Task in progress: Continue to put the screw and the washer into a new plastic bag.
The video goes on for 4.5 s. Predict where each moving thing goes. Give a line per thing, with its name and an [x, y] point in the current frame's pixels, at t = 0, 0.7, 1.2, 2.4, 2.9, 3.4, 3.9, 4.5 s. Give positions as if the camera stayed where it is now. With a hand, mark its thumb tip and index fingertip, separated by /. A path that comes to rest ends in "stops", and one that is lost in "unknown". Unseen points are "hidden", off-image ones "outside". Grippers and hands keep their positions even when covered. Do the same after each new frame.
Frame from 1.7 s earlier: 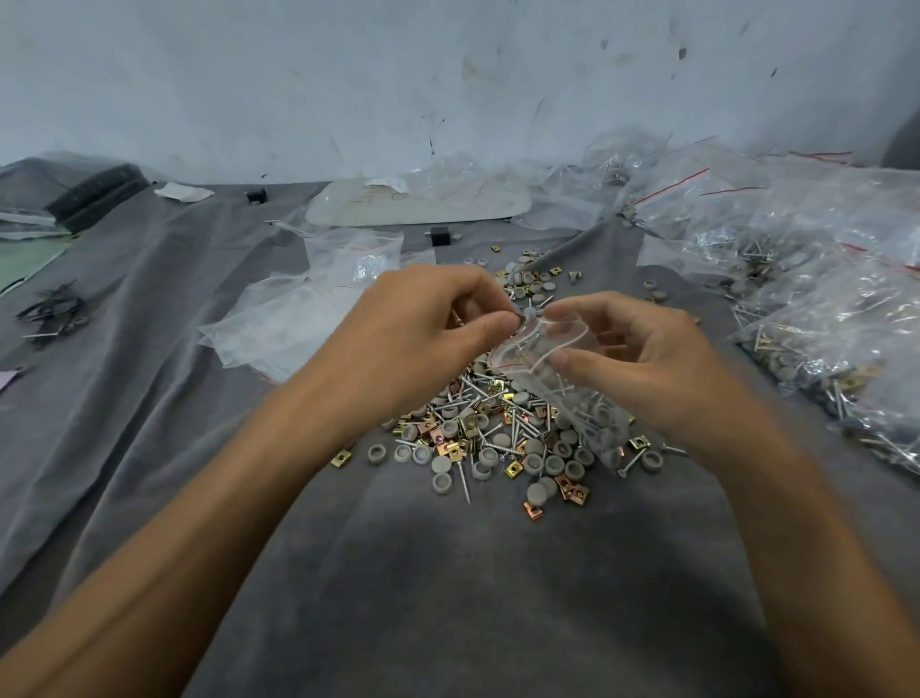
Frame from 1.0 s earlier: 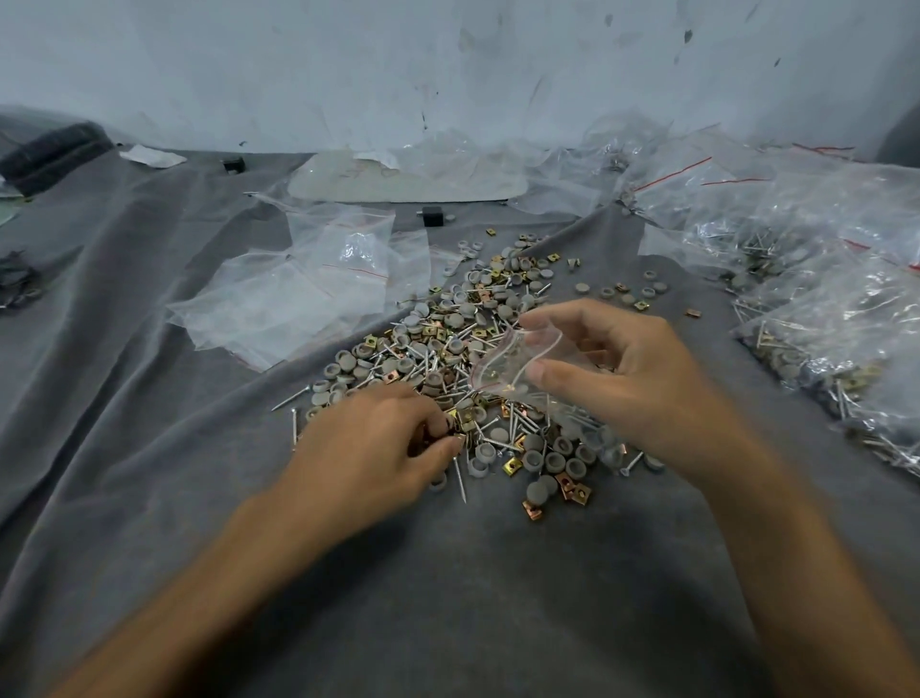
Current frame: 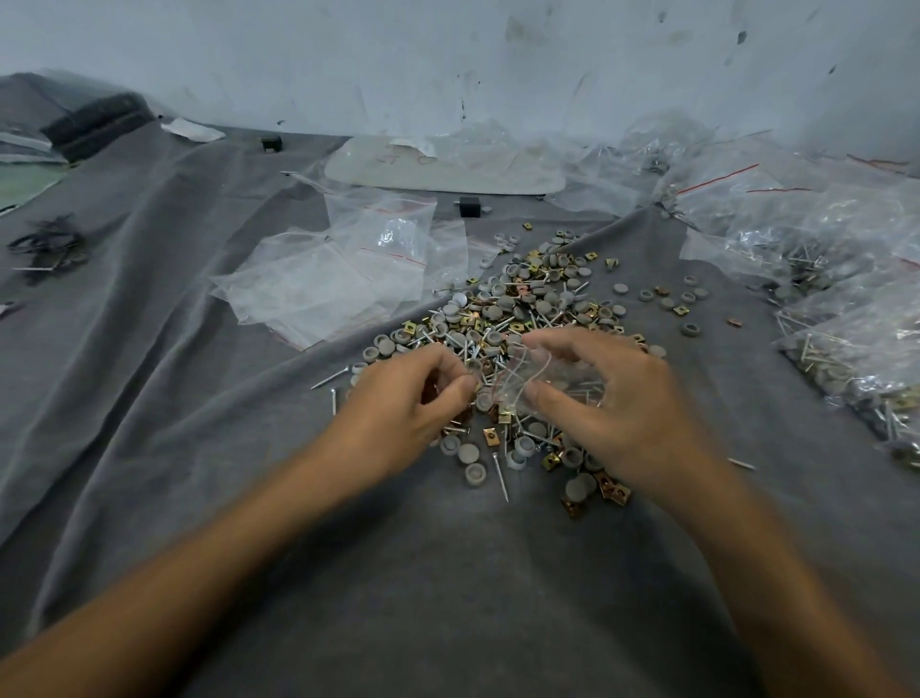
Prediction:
clear zip bag of screws and washers: [535, 391] [537, 405] [541, 401] [555, 400] [550, 399] [562, 395] stops
left hand: [475, 379]/[461, 395] [499, 378]/[487, 397] [504, 365]/[505, 380] [494, 431]/[487, 424] [492, 388]/[489, 388] [484, 381]/[494, 376] [512, 420]/[506, 393] [480, 370]/[488, 359]
right hand: [526, 386]/[520, 334] [526, 398]/[516, 355] [523, 399]/[513, 361] [545, 388]/[536, 349] [542, 392]/[534, 352] [557, 379]/[551, 340] [562, 379]/[554, 344] [567, 377]/[559, 339]

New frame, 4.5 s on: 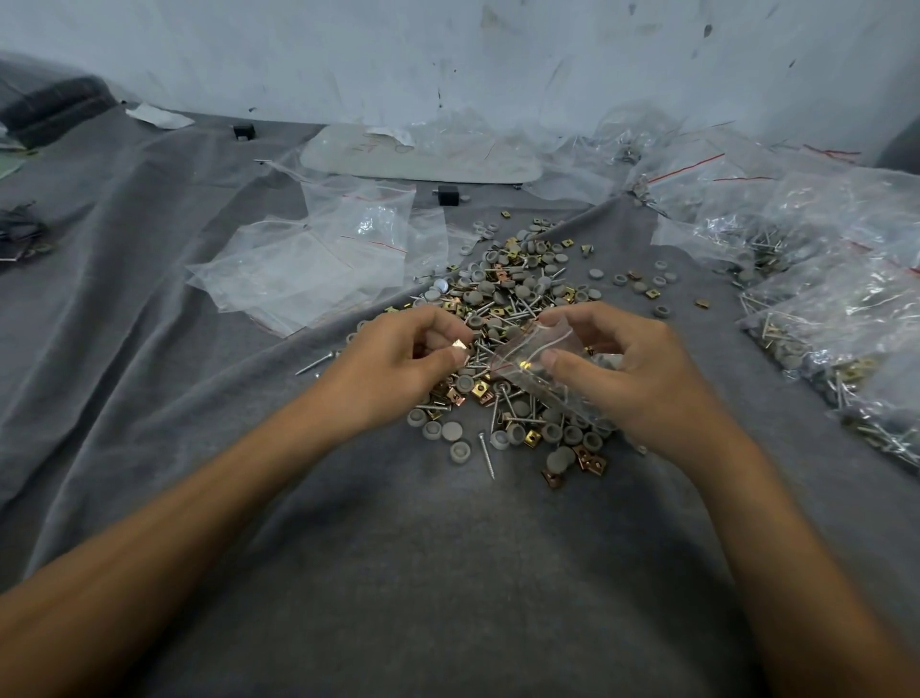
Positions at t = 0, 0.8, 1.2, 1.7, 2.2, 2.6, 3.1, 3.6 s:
clear zip bag of screws and washers: [546, 374] [546, 373] [545, 372] [557, 322] [542, 355] [497, 389] [496, 400] [500, 391]
left hand: [463, 351]/[470, 340] [479, 364]/[481, 357] [497, 331]/[493, 342] [559, 290]/[551, 276] [513, 286]/[517, 296] [507, 303]/[504, 318] [523, 313]/[521, 319] [530, 301]/[519, 297]
right hand: [546, 354]/[538, 318] [541, 359]/[532, 326] [544, 353]/[537, 317] [559, 283]/[585, 245] [512, 348]/[551, 243] [529, 329]/[525, 303] [525, 326]/[536, 329] [542, 317]/[555, 314]

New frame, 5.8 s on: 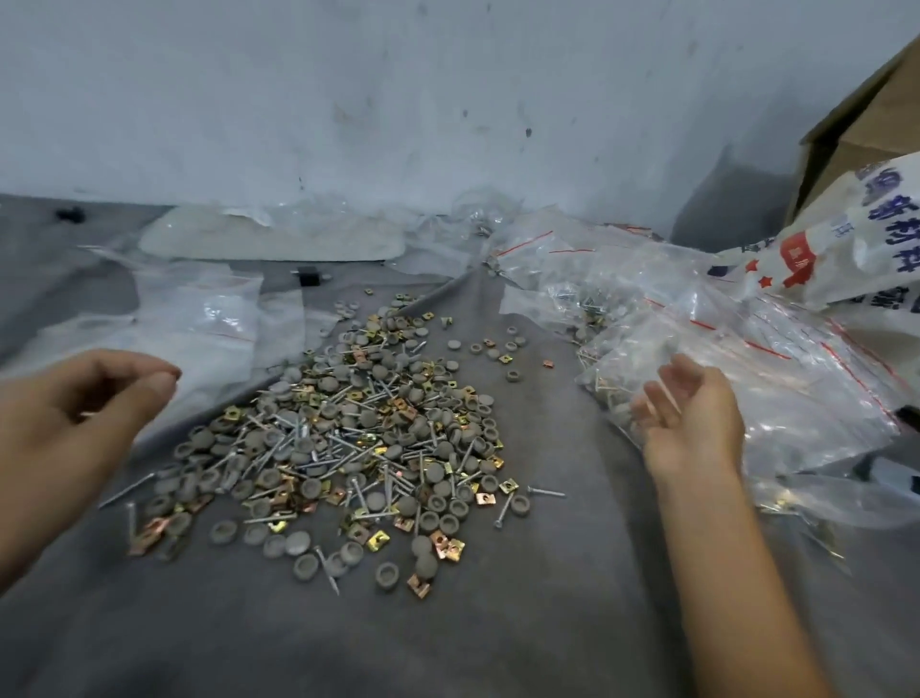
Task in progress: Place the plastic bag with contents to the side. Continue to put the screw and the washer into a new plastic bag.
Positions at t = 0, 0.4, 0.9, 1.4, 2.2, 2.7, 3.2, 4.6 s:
clear zip bag with red seal: hidden [130, 371] [154, 365] [289, 425] [288, 421] [306, 426] [282, 421] [349, 455]

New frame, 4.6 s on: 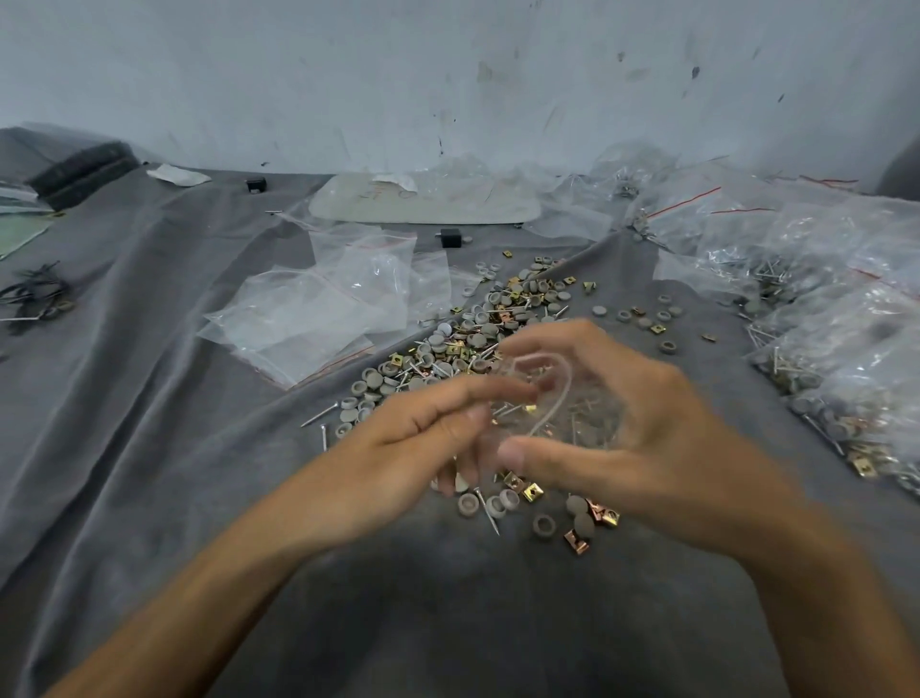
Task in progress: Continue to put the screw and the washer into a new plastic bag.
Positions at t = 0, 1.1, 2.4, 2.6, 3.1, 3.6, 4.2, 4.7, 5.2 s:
clear zip bag with red seal: [553, 403] [630, 389] [569, 418] [585, 405] [609, 395] [578, 415] [603, 400] stops
left hand: [485, 410]/[535, 392] [545, 438]/[564, 406] [543, 395]/[521, 400] [541, 380]/[540, 384] [547, 458]/[529, 446] [527, 400]/[521, 397] [538, 461]/[524, 456] [546, 461]/[541, 448] [516, 404]/[514, 419]
right hand: [500, 460]/[499, 354] [595, 412]/[602, 340] [526, 466]/[525, 367] [542, 442]/[543, 354] [571, 427]/[577, 347] [544, 460]/[543, 368] [564, 434]/[573, 341] stops

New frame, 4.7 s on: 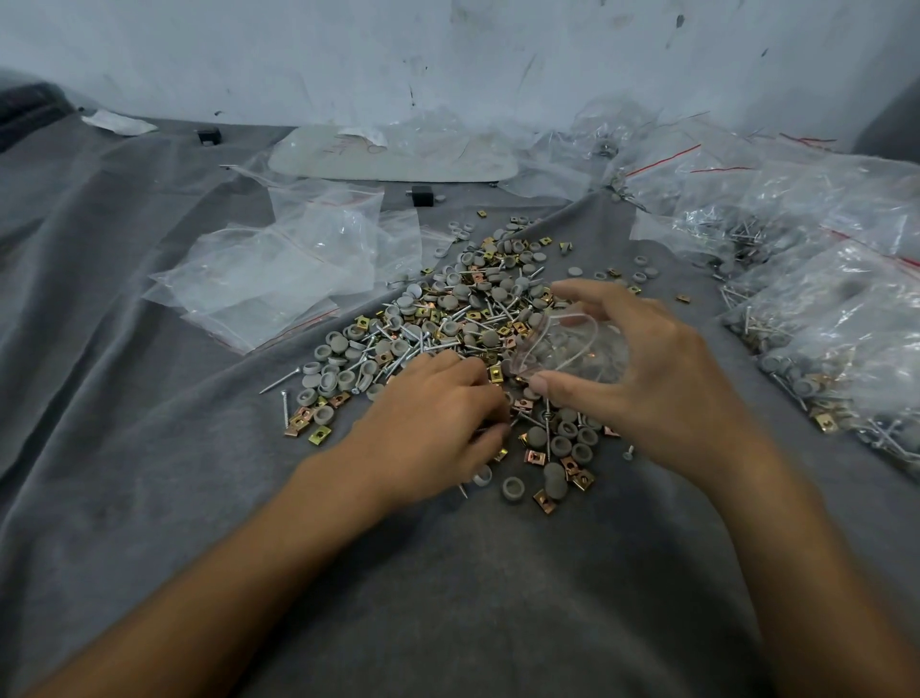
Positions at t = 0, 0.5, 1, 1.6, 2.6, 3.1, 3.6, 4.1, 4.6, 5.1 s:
clear zip bag with red seal: [575, 353] [573, 359] [560, 368] [570, 359] [675, 314] [575, 335] [572, 335] [550, 363] [551, 358] [566, 359]
left hand: [516, 421]/[512, 409] [486, 364]/[483, 379] [504, 364]/[503, 379] [478, 325]/[489, 313] [494, 404]/[488, 381] [513, 415]/[496, 407] [495, 381]/[487, 392] [503, 347]/[494, 359] [487, 332]/[499, 332] [490, 353]/[513, 318]
right hand: [534, 391]/[548, 289] [533, 395]/[547, 292] [521, 406]/[527, 305] [528, 397]/[536, 295] [675, 263]/[743, 199] [536, 352]/[575, 258] [538, 358]/[572, 264] [501, 389]/[532, 323] [512, 374]/[545, 346] [557, 363]/[560, 339]

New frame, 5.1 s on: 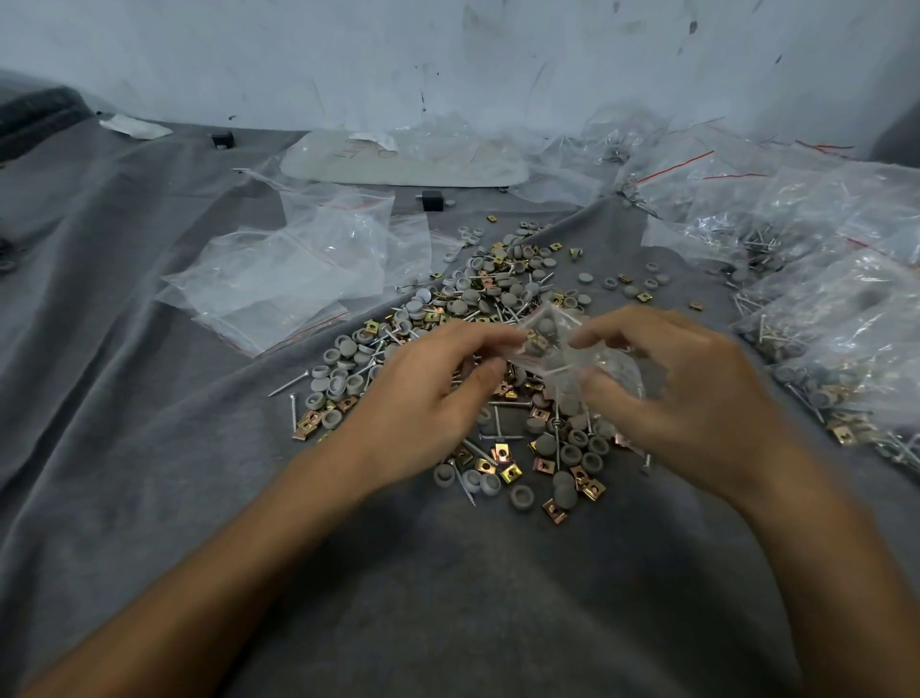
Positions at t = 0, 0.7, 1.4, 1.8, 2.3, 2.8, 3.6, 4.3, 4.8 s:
clear zip bag with red seal: [578, 367] [592, 342] [562, 358] [566, 362] [589, 346] [577, 350] [547, 364] [559, 354] [556, 354]
left hand: [500, 359]/[523, 324] [512, 429]/[517, 416] [491, 333]/[493, 343] [497, 341]/[500, 340] [509, 403]/[509, 398] [519, 446]/[512, 427] [492, 341]/[505, 332] [518, 461]/[522, 452] [531, 470]/[521, 462]
right hand: [569, 370]/[571, 346] [615, 319]/[608, 285] [570, 354]/[557, 321] [571, 352]/[554, 326] [608, 327]/[596, 307] [597, 334]/[583, 318] [559, 369]/[544, 355] [579, 356]/[563, 347] [576, 357]/[560, 350]

